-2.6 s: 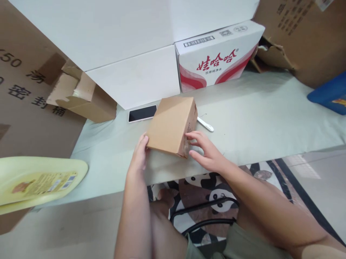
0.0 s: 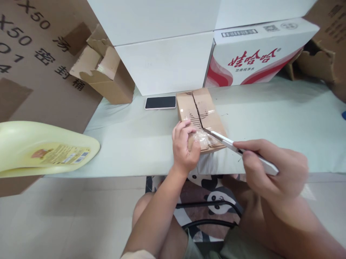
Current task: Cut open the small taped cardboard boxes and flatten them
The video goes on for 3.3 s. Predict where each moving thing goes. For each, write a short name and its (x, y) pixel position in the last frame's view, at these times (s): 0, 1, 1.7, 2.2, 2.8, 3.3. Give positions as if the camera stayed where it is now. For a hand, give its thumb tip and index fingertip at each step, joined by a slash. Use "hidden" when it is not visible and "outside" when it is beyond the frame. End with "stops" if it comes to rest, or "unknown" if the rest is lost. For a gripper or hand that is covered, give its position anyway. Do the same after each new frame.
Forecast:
small taped brown cardboard box: (200, 121) (204, 119) (189, 118) (183, 118) (191, 118) (192, 117)
white utility knife: (243, 152) (282, 149) (227, 127) (227, 127) hidden hidden
left hand: (196, 140)/(196, 132) (200, 140)/(197, 131) (176, 132)/(176, 126) (158, 123)/(163, 116) (167, 131)/(167, 121) (169, 129)/(166, 122)
right hand: (246, 150)/(234, 152) (295, 149)/(272, 147) (210, 141)/(206, 137) (208, 145)/(206, 126) (212, 138)/(222, 118) (217, 134)/(225, 117)

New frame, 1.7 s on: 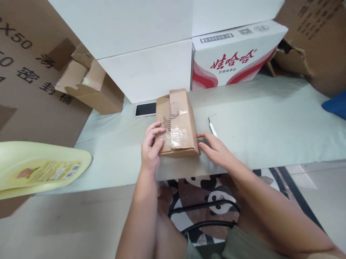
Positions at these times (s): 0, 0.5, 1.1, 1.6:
left hand: (163, 139)/(163, 133) (145, 132)/(151, 124) (154, 139)/(155, 128) (156, 136)/(154, 129)
right hand: (199, 143)/(195, 140) (195, 148)/(194, 129) (200, 141)/(208, 120) (205, 136)/(211, 119)

